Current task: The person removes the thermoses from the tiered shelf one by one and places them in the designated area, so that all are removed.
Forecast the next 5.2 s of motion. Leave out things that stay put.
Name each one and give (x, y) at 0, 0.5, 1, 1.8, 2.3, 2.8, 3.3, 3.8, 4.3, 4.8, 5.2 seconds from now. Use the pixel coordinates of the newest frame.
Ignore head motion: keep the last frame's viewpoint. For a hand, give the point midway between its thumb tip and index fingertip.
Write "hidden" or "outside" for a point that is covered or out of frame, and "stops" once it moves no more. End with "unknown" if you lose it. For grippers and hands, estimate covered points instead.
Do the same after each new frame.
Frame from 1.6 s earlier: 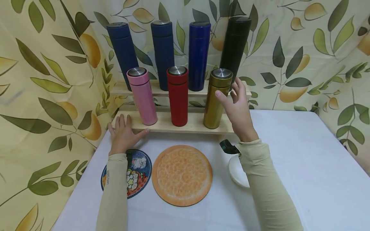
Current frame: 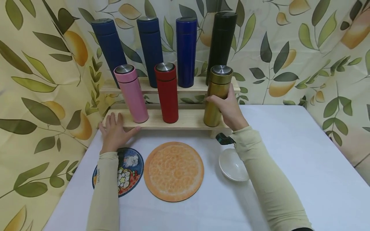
gold thermos: (217, 96) (242, 92) (257, 91) (252, 94) (247, 92) stops
right hand: (219, 89) (243, 85) (260, 82) (256, 87) (252, 88) (252, 88) (269, 78) (277, 61) (234, 63) (194, 73) (178, 83)

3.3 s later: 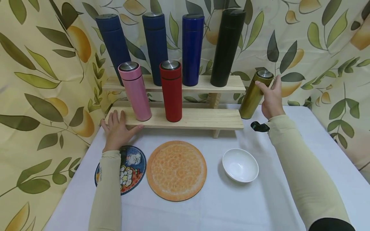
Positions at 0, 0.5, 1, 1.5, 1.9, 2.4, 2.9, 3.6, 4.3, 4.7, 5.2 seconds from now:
red thermos: (172, 91) (172, 91) (172, 91) (172, 91) (172, 91) (172, 91) (180, 91) (205, 90) (235, 90) (254, 90) (276, 94)
right hand: (275, 78) (285, 61) (241, 62) (200, 72) (183, 81) (174, 86) (182, 86) (207, 84) (237, 83) (253, 83) (275, 83)

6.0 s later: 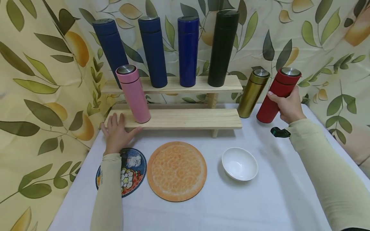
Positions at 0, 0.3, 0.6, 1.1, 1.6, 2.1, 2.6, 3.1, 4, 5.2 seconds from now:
red thermos: (277, 95) (275, 94) (270, 94) (272, 92) (268, 94) stops
right hand: (281, 85) (279, 85) (277, 85) (280, 85) (297, 71) (296, 51) (264, 40) (214, 47) (147, 69) (134, 77)

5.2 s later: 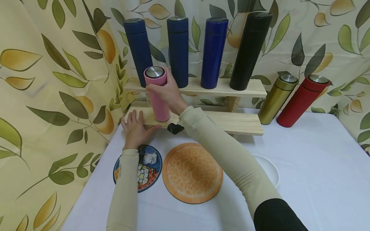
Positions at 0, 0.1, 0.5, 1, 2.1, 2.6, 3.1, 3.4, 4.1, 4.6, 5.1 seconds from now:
pink thermos: (158, 94) (159, 94) (169, 91) (191, 89) (254, 90) (292, 96) (331, 104) (346, 110) (353, 113) (351, 111) (342, 105)
right hand: (158, 77) (159, 77) (171, 73) (194, 68) (259, 65) (294, 68) (328, 75) (341, 81) (354, 88) (356, 89) (346, 86)

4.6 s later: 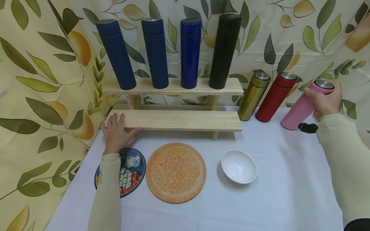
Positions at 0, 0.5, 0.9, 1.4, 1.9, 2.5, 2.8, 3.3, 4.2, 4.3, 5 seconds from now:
pink thermos: (306, 105) (299, 101) (298, 101) (301, 100) stops
black thermos: (224, 51) (224, 51) (224, 51) (224, 51) (224, 51) (224, 51) (224, 51) (224, 51) (227, 53) (229, 54) (258, 63)
right hand: (321, 85) (312, 82) (314, 80) (338, 63) (319, 41) (292, 37) (267, 38) (235, 45) (229, 56) (231, 56) (257, 66)

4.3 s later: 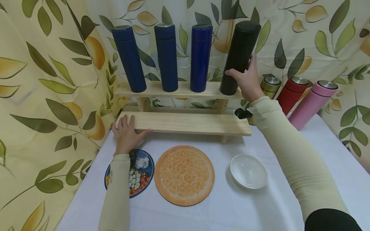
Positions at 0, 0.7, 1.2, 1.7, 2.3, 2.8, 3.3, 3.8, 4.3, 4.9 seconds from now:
black thermos: (239, 58) (270, 67) (280, 88) (277, 105) (272, 112) (270, 113) (270, 112) (270, 113) (267, 119) (267, 119)
right hand: (241, 60) (268, 70) (279, 88) (277, 102) (273, 110) (270, 110) (270, 110) (270, 111) (288, 100) (294, 83)

